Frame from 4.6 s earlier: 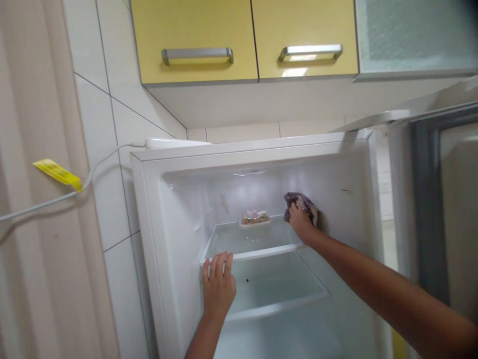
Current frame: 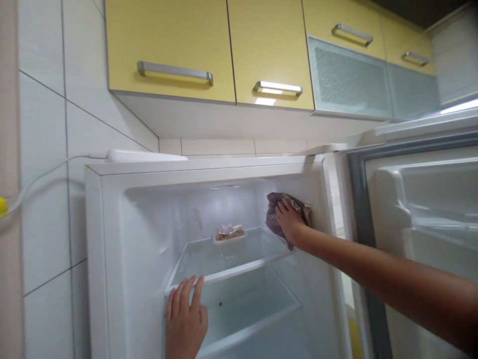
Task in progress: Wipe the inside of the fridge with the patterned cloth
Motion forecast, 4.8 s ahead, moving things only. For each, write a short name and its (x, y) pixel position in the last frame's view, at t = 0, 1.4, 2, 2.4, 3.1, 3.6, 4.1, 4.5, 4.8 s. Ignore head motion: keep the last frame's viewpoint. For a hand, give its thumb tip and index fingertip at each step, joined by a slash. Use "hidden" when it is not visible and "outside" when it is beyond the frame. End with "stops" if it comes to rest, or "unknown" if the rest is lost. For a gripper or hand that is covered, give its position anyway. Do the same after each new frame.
brown patterned cloth: (287, 213) (264, 212) (251, 203) (223, 202) (221, 203) (246, 213) (236, 200) (203, 207) (201, 222)
right hand: (278, 231)/(273, 215) (255, 215)/(250, 211) (253, 203)/(254, 195) (224, 203)/(226, 195) (225, 207)/(219, 200) (250, 215)/(252, 208) (231, 204)/(239, 197) (204, 211)/(199, 204) (197, 226)/(195, 227)

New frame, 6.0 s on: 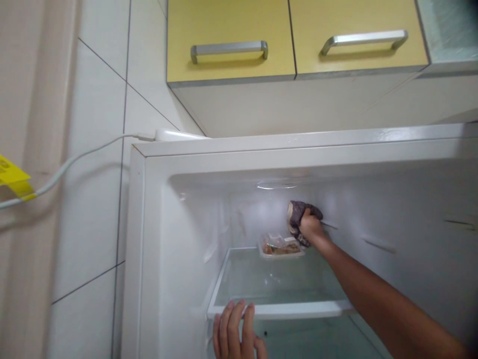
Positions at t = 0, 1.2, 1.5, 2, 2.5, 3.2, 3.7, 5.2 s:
brown patterned cloth: (302, 219) (234, 243) (246, 236) (215, 249) (194, 259) (200, 247) (220, 235) (216, 237)
left hand: (245, 330)/(252, 310) (246, 333)/(252, 308) (246, 339)/(252, 308) (249, 343)/(257, 304) (231, 269)/(236, 259) (226, 260)/(226, 247) (238, 244)/(239, 245) (230, 252)/(230, 240)
right hand: (305, 219)/(307, 215) (230, 234)/(231, 236) (245, 221)/(231, 232) (213, 246)/(207, 229) (265, 274)/(252, 255) (365, 302)/(354, 290) (366, 304)/(354, 291) (369, 306)/(356, 292)

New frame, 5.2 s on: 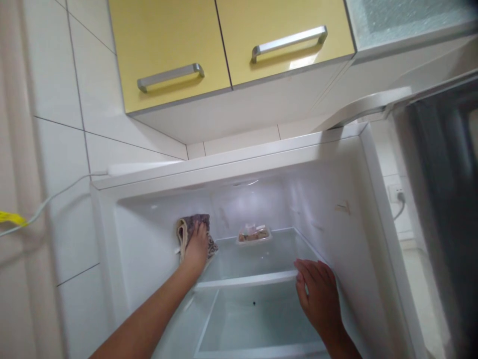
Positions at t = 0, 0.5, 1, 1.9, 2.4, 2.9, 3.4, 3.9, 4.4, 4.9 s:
brown patterned cloth: (194, 234) (207, 227) (205, 231) (140, 253) (195, 211) (206, 211) (202, 228) (160, 259) (185, 213) (205, 219)
left hand: (205, 245)/(208, 235) (216, 232)/(220, 224) (215, 242)/(219, 241) (163, 272)/(171, 245) (208, 224)/(204, 215) (215, 220)/(216, 216) (211, 245)/(212, 246) (176, 285)/(182, 270) (194, 223)/(199, 218) (215, 232)/(217, 232)

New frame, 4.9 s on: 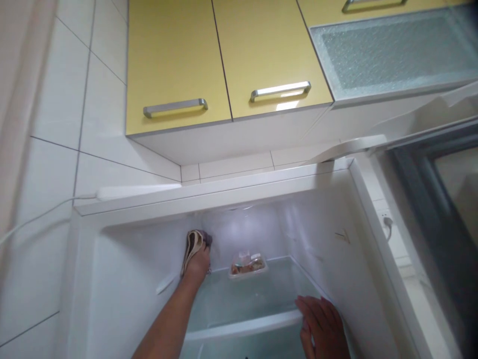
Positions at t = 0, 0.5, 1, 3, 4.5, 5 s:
brown patterned cloth: (196, 247) (194, 252) (209, 231) (194, 244) (182, 227) (213, 221)
left hand: (205, 263)/(208, 262) (205, 255)/(208, 248) (209, 234)/(206, 226) (178, 238)/(199, 225) (181, 195)/(198, 194) unknown

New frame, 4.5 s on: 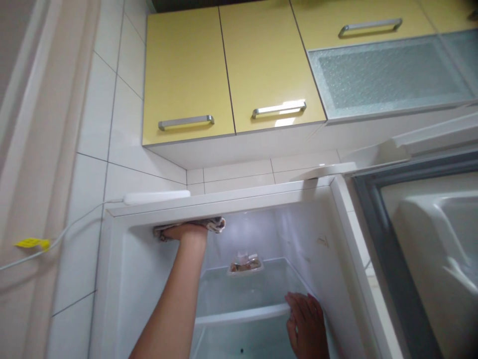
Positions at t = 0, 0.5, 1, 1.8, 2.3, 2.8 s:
brown patterned cloth: (190, 227) (217, 224) (251, 220) (228, 222) (219, 223) (264, 213)

